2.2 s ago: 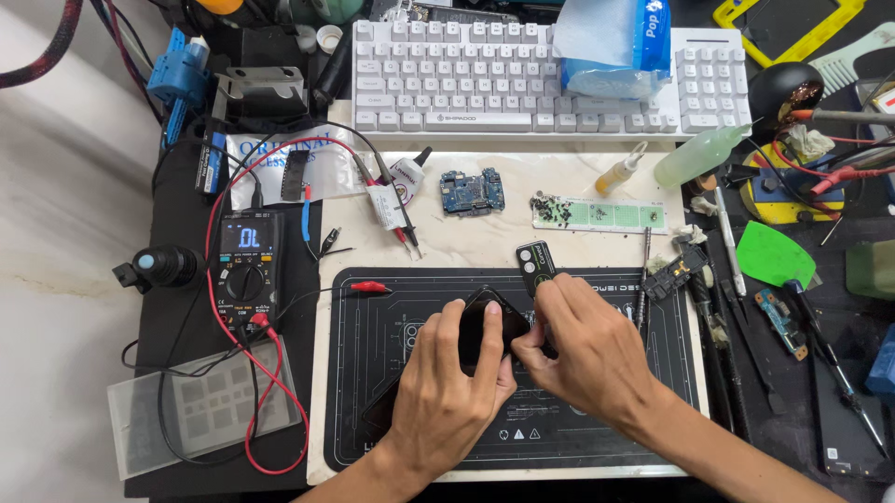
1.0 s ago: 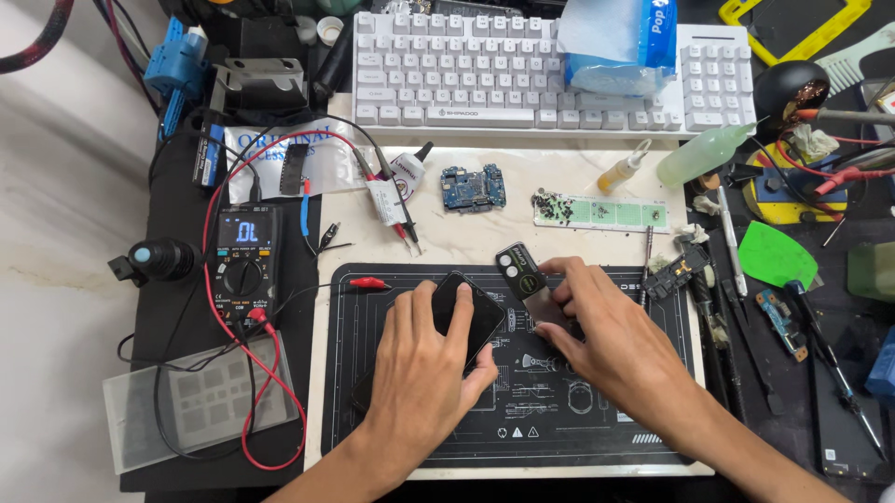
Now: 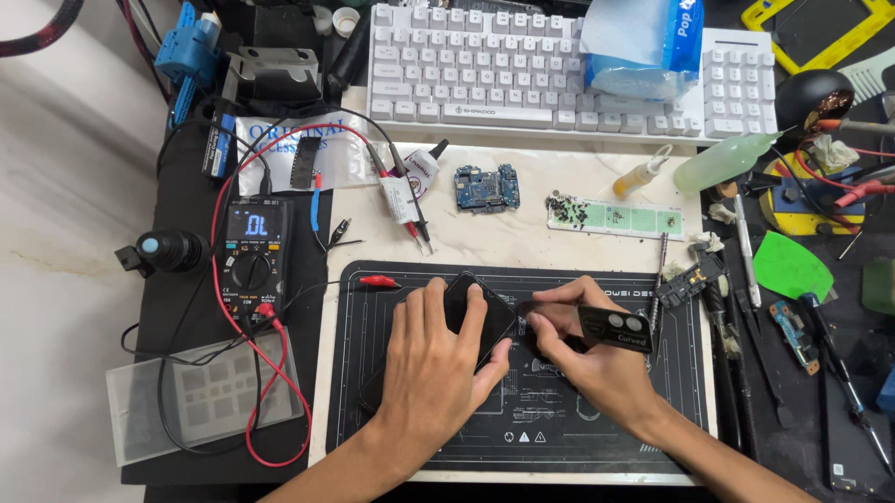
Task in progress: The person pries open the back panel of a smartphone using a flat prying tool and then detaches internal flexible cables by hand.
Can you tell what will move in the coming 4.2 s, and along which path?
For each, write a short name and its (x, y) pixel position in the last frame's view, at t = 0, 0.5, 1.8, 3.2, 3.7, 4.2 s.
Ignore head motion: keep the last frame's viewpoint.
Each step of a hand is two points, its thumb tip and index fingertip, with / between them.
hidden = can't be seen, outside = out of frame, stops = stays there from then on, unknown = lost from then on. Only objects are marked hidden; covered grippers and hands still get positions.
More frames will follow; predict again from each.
flat metal prying tool with black label: (593, 324) (592, 326) (577, 332) (591, 333) (589, 343) (579, 333)
left hand: (506, 347)/(471, 289) (506, 345)/(473, 289) (502, 345)/(455, 274) (502, 347)/(452, 276) stops
right hand: (535, 325)/(542, 302) (534, 324)/(543, 303) (521, 314)/(516, 301) (531, 319)/(534, 316) (532, 322)/(539, 320) (523, 316)/(525, 310)

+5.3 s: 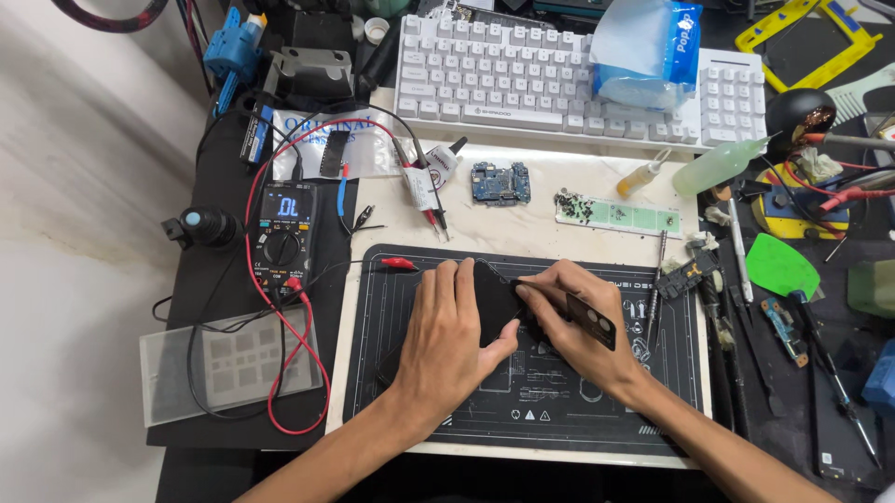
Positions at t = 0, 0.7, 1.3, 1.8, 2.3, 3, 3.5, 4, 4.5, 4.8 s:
flat metal prying tool with black label: (576, 310) (599, 304) (585, 320) (585, 306) (592, 310) (562, 286) (568, 275) (554, 282) (550, 272) (549, 266)
left hand: (510, 327)/(465, 263) (513, 326)/(467, 259) (512, 324)/(466, 258) (512, 325)/(467, 258) (513, 323)/(469, 258) (513, 328)/(470, 261) (516, 332)/(471, 259) (515, 330)/(470, 260) (514, 330)/(479, 275) (511, 327)/(478, 287)
right hand: (524, 295)/(525, 288) (538, 298)/(542, 296) (536, 302)/(541, 297) (528, 293)/(534, 292) (535, 300)/(537, 299) (509, 275)/(513, 270) (511, 271)/(509, 266) (505, 270)/(507, 261) (499, 265)/(498, 254) (497, 259)/(497, 251)

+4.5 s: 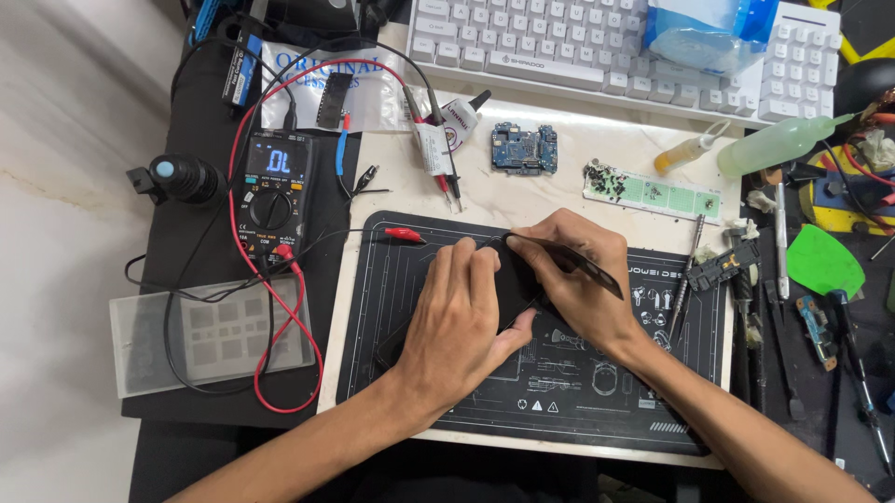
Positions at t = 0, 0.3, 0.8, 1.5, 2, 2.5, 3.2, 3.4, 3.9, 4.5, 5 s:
black smartphone: (506, 289) (506, 283) (493, 277) (496, 278) (500, 305) (500, 312) (527, 344) (527, 339) (516, 329) stops
flat metal prying tool with black label: (575, 260) (575, 254) (651, 260) (682, 258) (673, 260) (639, 264) (640, 283) (644, 286) (613, 289) (615, 299) (615, 303)
left hand: (529, 321)/(494, 260) (525, 317)/(492, 273) (524, 297)/(486, 236) (545, 290)/(512, 192) (547, 291)/(490, 214) (520, 417)/(513, 258) (547, 310)/(530, 285) (539, 293)/(537, 285) (446, 264)/(424, 276) (540, 419)/(497, 275) (541, 429)/(497, 277)
right hand: (517, 248)/(516, 236) (516, 241)/(515, 232) (571, 254)/(568, 247) (605, 237)/(600, 240) (593, 244)/(590, 240) (569, 260)/(566, 246) (568, 288)/(548, 275) (566, 297)/(553, 273) (545, 290)/(546, 285) (547, 295)/(552, 286) (547, 294)/(553, 290)

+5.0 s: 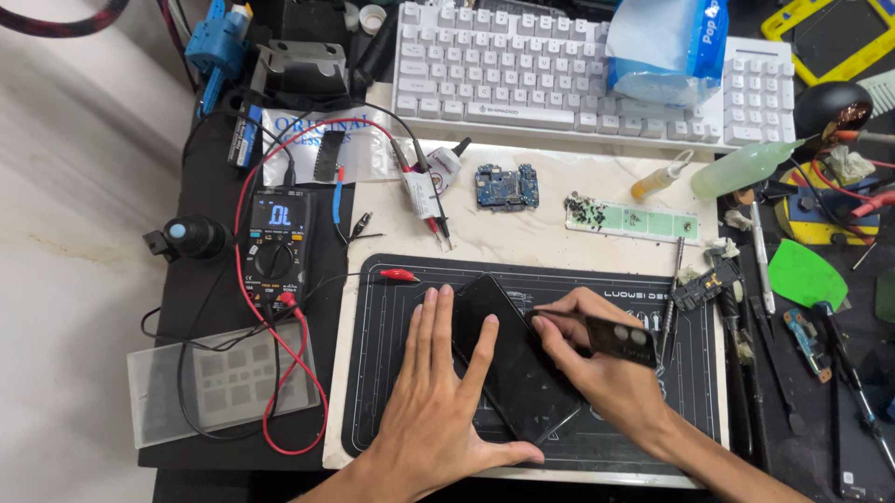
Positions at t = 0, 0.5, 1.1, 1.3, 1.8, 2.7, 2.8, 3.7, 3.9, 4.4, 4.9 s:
flat metal prying tool with black label: (603, 333) (590, 347) (576, 327) (560, 297) (553, 288) (601, 371) (603, 374) (621, 399) (586, 346) (605, 359) (591, 330)
right hand: (538, 327)/(544, 322) (532, 332)/(541, 324) (519, 307)/(525, 303) (504, 284)/(517, 290) (501, 279)/(512, 281) (548, 341)/(556, 344) (548, 347)/(553, 345) (561, 361)/(574, 365) (529, 317)/(540, 316) (541, 331)/(558, 339) (534, 322)/(536, 316)

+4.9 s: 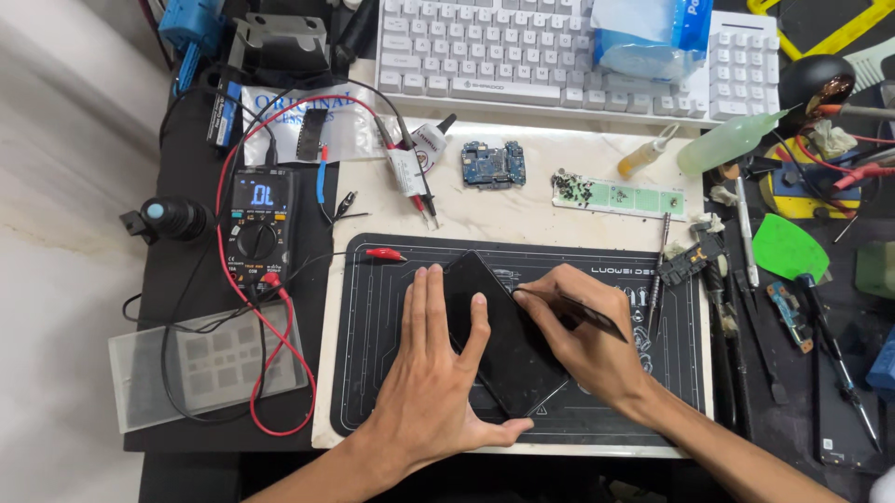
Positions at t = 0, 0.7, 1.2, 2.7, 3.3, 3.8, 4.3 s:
black smartphone: (501, 338) (506, 344) (504, 359) (522, 274) (529, 284) (519, 275) (525, 283)
flat metal prying tool with black label: (580, 309) (587, 280) (583, 295) (670, 343) (671, 308) (649, 356) (641, 369)
left hand: (525, 428)/(478, 295) (513, 376)/(482, 269) (463, 294)/(463, 239) (493, 279)/(497, 264) (499, 292)/(506, 273) (481, 277)/(467, 253) (503, 288)/(498, 283)
right hand: (523, 303)/(525, 297) (527, 300)/(530, 308) (522, 322)/(522, 318) (564, 309)/(565, 280) (571, 318)/(564, 293) (546, 309)/(557, 287) (543, 312)/(551, 289)

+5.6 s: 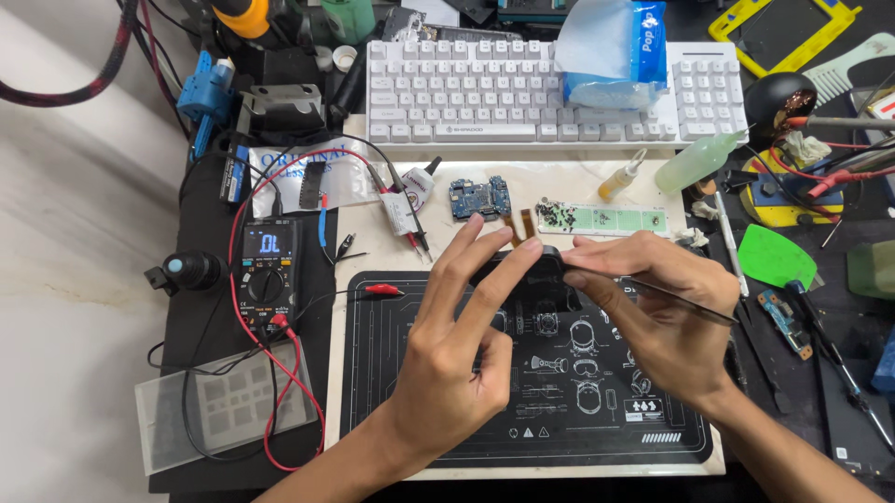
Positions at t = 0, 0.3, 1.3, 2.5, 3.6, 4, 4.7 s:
black smartphone: (529, 279) (544, 291) (513, 317) (504, 302) (512, 310) stops
flat metal prying tool with black label: (663, 293) (682, 307) (681, 320) (605, 273) (606, 270) (599, 271) (609, 271)
left hand: (484, 330)/(531, 247) (492, 338)/(548, 264) (568, 345)/(474, 240) (513, 344)/(477, 252) (523, 347)/(494, 259) (525, 349)/(496, 262) (527, 345)/(485, 259)
right hand: (579, 282)/(578, 258) (587, 285)/(588, 266) (583, 323)/(584, 300) (554, 295)/(552, 280) (558, 288)/(552, 279) stops

